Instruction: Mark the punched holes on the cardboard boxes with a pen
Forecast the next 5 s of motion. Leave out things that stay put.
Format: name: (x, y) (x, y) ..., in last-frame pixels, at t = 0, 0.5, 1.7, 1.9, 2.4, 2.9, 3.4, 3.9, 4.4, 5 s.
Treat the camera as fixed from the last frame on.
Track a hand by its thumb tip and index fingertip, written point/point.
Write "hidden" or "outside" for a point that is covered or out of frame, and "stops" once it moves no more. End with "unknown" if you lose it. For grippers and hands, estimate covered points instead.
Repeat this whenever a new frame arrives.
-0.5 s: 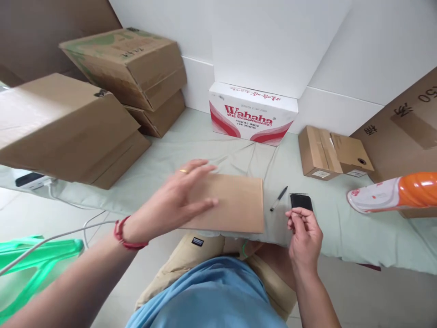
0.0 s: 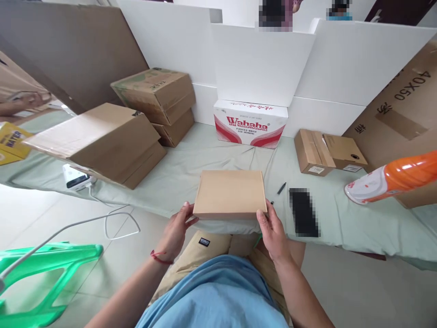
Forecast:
plain brown taped cardboard box: (230, 194) (254, 197) (247, 186) (246, 183) (240, 175) (223, 185) (216, 181) (240, 191) (243, 193) (241, 189)
left hand: (191, 200)/(202, 209) (213, 216)/(216, 196) (213, 219)/(221, 191) (213, 210)/(219, 187) (199, 199)/(200, 179) (188, 191)/(193, 188) (174, 188)/(178, 190) (201, 202)/(206, 187) (198, 207)/(206, 198) (194, 198)/(207, 197)
right hand: (260, 211)/(259, 198) (289, 208)/(285, 201) (292, 192)/(287, 190) (293, 191)/(284, 192) (279, 199)/(277, 195) (256, 217)/(257, 201) (240, 217)/(241, 189) (283, 201)/(282, 193) (274, 212)/(282, 229) (270, 203)/(273, 202)

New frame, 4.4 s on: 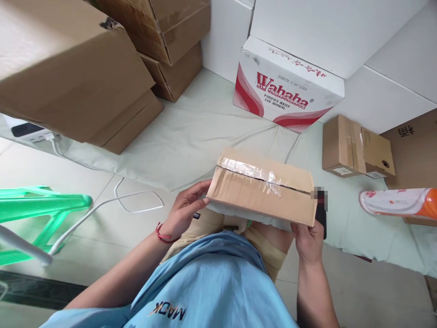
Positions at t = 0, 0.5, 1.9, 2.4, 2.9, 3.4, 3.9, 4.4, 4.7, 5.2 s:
plain brown taped cardboard box: (263, 189) (262, 182) (265, 172) (266, 171) (264, 173) stops
black and clear pen: hidden hidden hidden (362, 164) (329, 134) (329, 134) (339, 137) (352, 139) (352, 141) (329, 137)
left hand: (211, 200)/(218, 186) (207, 189)/(219, 185) (285, 230)/(293, 211) (289, 214)/(292, 198) (282, 213)/(282, 206) stops
right hand: (294, 215)/(295, 231) (293, 206)/(290, 200) (293, 184)/(290, 184) (335, 163)/(343, 168) (303, 128)/(299, 134) (303, 131)/(295, 139) (311, 138)/(301, 148) (323, 139)/(310, 147) (323, 139)/(311, 146) (305, 128)/(294, 139)

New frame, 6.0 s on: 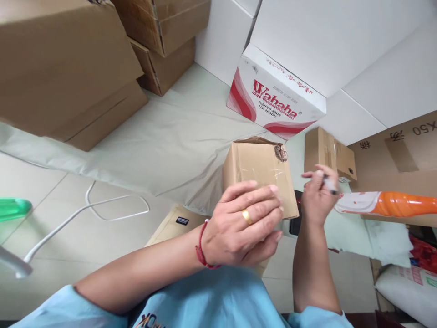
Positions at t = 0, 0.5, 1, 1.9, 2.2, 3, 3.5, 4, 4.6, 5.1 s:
plain brown taped cardboard box: (260, 176) (264, 184) (264, 184) (275, 182) (280, 164) (279, 139) (275, 134) (268, 133) (258, 138) (248, 148)
black and clear pen: (328, 183) hidden hidden hidden hidden (276, 189) stops
black smartphone: (295, 219) (295, 219) (304, 209) (318, 212) (330, 184) (331, 172) (357, 169) (349, 162) (316, 192) (306, 202)
left hand: (279, 231)/(283, 214) (207, 204)/(209, 202) (250, 240)/(252, 197) (256, 209)/(255, 178) (272, 180)/(272, 164) (272, 164)/(290, 157) (275, 163)/(295, 156) (278, 167)/(294, 157) (255, 170)/(240, 138) (227, 158)/(215, 134)
right hand: (315, 173)/(310, 171) (285, 192)/(285, 183) (291, 214)/(307, 214) (309, 222)/(291, 203) (304, 194)/(285, 174) (300, 179)/(309, 172) (288, 172)/(326, 165) (281, 166)/(322, 158) (298, 196)/(317, 194) (298, 202)/(312, 200)

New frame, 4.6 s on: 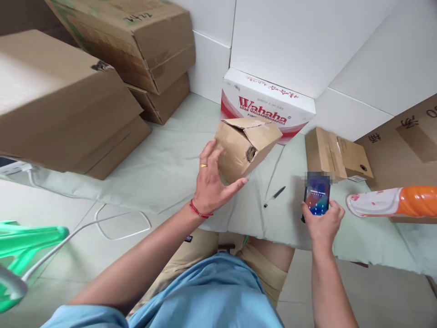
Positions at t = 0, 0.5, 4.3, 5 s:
plain brown taped cardboard box: (247, 148) (241, 158) (365, 152) (365, 152)
black smartphone: (318, 195) (312, 209) (316, 210) (316, 210)
left hand: (246, 179)/(226, 150) (218, 170)/(208, 150) unknown
right hand: (303, 202)/(325, 198) (304, 208)/(322, 205) (235, 190)/(229, 192) (240, 187)/(234, 191)

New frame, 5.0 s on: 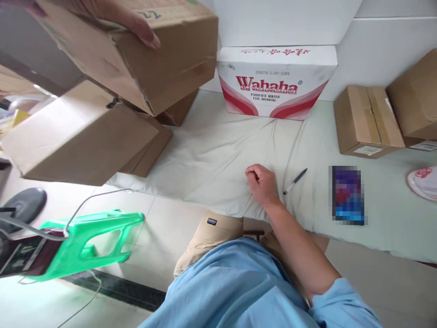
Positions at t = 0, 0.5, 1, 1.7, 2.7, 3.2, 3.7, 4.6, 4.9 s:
green-printed coconut cardboard box: hidden (246, 89) (263, 162) (281, 159) (265, 170) (243, 185) (247, 173) (289, 173) (291, 188)
right hand: (250, 173)/(245, 177) (286, 168)/(285, 167) (331, 196)/(333, 193) (357, 175)/(342, 171) unknown

